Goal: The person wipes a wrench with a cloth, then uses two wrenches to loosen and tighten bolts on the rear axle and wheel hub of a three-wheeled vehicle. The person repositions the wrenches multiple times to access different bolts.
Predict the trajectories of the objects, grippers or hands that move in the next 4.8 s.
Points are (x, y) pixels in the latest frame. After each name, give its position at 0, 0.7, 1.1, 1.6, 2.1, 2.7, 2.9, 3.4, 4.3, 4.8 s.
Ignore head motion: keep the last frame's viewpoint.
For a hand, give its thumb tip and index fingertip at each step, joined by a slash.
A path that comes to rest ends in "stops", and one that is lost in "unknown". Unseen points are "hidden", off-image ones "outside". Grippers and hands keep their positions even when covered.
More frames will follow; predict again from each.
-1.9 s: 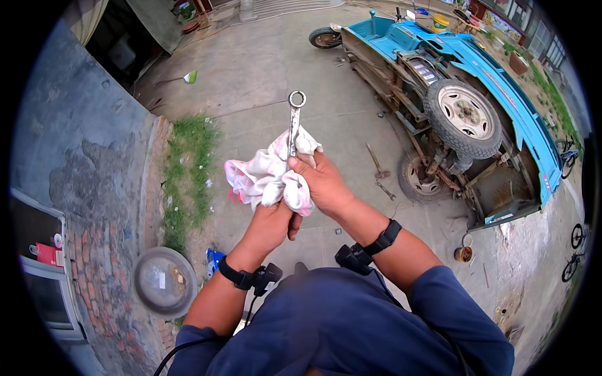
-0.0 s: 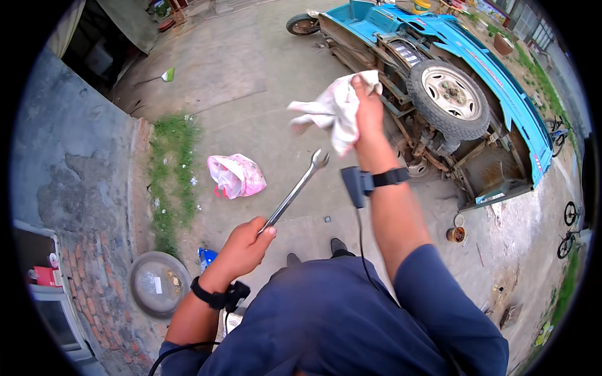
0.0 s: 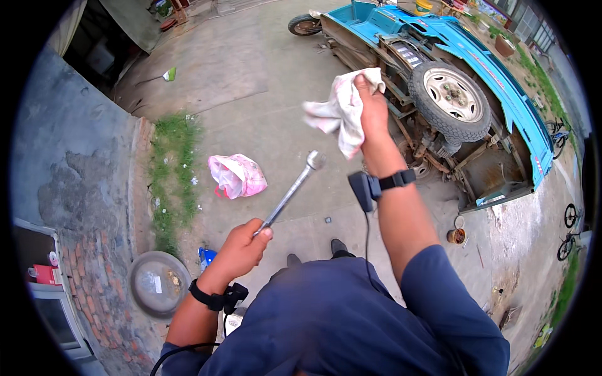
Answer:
shiny combination wrench: (287, 197) (274, 169) (284, 183) (290, 178) (288, 179) (268, 158) (285, 124) (253, 176) (238, 179) (204, 200)
white and pink cloth: (343, 109) (299, 120) (308, 123) (317, 119) (350, 91) (319, 138) (271, 156) (280, 191) (286, 162) (271, 184)
left hand: (268, 229)/(262, 239) (267, 206)/(271, 222) (276, 208)/(269, 218) (274, 206)/(268, 217) (268, 209)/(273, 226) (261, 193)/(271, 208) (279, 177)/(292, 187) (246, 141)/(261, 144) (218, 194)/(224, 182) (175, 201)/(185, 194)
right hand: (355, 80)/(348, 85) (322, 90)/(302, 87) (309, 98)/(311, 94) (325, 91)/(319, 92) (399, 68)/(368, 53) (349, 102)/(302, 101) (294, 128)/(271, 133) (269, 184)/(263, 186) (283, 138)/(281, 135) (277, 155)/(270, 161)

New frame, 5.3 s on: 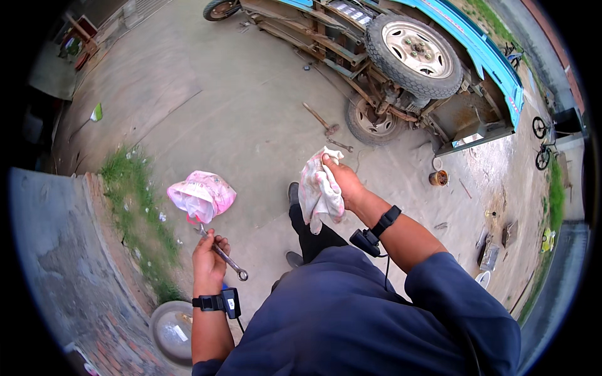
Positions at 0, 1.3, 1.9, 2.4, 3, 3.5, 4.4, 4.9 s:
shiny combination wrench: (222, 254) (271, 74) (310, 81) (311, 84) (315, 102) (329, 111) (347, 100) (351, 97)
white and pink cloth: (320, 188) (340, 80) (368, 113) (350, 109) (340, 143) (336, 162) (340, 143) (340, 143)
rusty open-end wrench: (340, 145) (340, 145) (340, 145) (340, 145) (340, 145) (340, 145) (336, 149) (332, 154)
left hand: (208, 236)/(211, 232) (281, 71)/(281, 75) (316, 82)/(316, 86) (311, 83)/(309, 86) (315, 99)/(317, 100) (327, 111)/(329, 110) (348, 103)/(346, 102) (354, 98)/(352, 98)
right hand: (324, 155)/(313, 167) (327, 116)/(328, 124) (349, 143)/(344, 154) (330, 140)/(322, 154) (314, 150)/(316, 158) (316, 170)/(318, 177) (345, 152)/(345, 152) (339, 160)/(339, 161)

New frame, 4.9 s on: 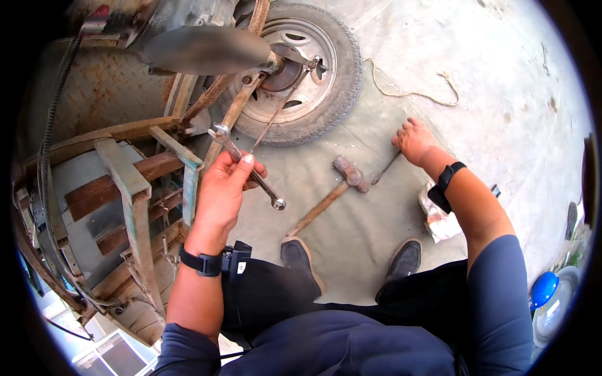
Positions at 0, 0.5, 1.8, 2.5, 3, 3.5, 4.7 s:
shiny combination wrench: (248, 166) (232, 162) (222, 154) (219, 154) (217, 155) (217, 155) (235, 82)
rusty open-end wrench: (389, 163) (353, 123) (284, 108) (285, 108) stops
left hand: (249, 156)/(253, 160) (225, 144)/(231, 149) (210, 138)/(218, 142) (207, 138)/(216, 141) (203, 139)/(212, 142) (205, 140)/(213, 141) (247, 84)/(242, 79)
right hand: (402, 146)/(401, 143) (367, 130)/(368, 132) (292, 120)/(288, 119) (294, 119)/(290, 118) stops

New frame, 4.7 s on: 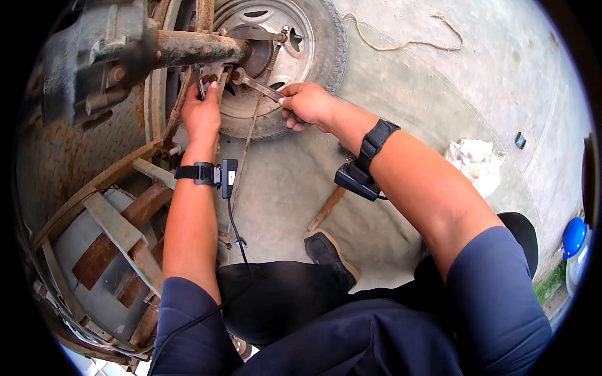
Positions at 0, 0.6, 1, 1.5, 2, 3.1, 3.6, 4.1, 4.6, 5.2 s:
rusty open-end wrench: (267, 91) (265, 89) (263, 76) (261, 90) stops
right hand: (280, 102)/(275, 102) (278, 96)/(274, 94) (277, 79)/(278, 79) (272, 97)/(275, 96) (273, 102)/(272, 104) (275, 102)/(276, 101) (275, 103)/(275, 103) (275, 102)/(275, 103) (272, 104)/(274, 102) (269, 99)/(271, 98)

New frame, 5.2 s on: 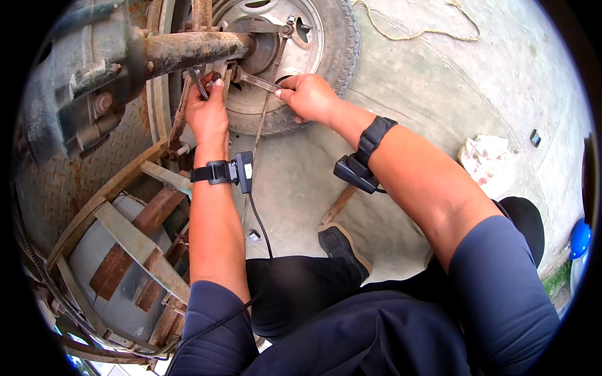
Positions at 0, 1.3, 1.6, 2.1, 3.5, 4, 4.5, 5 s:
shiny combination wrench: (201, 86) (256, 105) (254, 106) (247, 115) (175, 101) (192, 106) (226, 124) (240, 126)
left hand: (220, 80)/(214, 75) (232, 84)/(240, 83) (232, 85)/(239, 84) (229, 89)/(238, 89) (196, 84)/(193, 88) (202, 88)/(203, 96) (219, 93)/(230, 103) (223, 91)/(232, 98)

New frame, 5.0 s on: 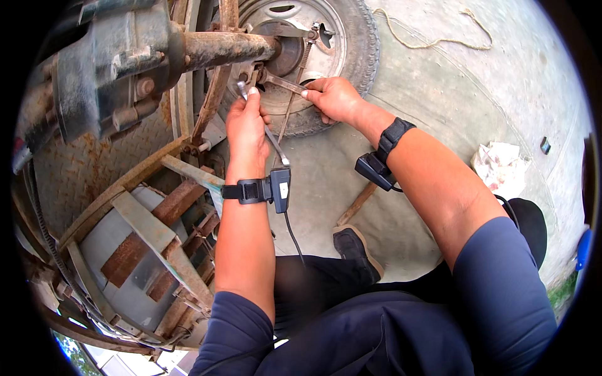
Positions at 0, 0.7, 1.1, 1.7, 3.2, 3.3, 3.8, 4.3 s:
shiny combination wrench: (264, 125) (235, 80) (235, 82) (233, 80) (236, 79) (236, 79) (235, 80) (248, 133)
left hand: (249, 90)/(257, 97) (246, 79)/(238, 76) (248, 79)/(236, 74) (246, 75)/(234, 77) (246, 77)/(234, 77) (248, 77)/(237, 74) (246, 77)/(235, 77) (256, 96)/(254, 102)

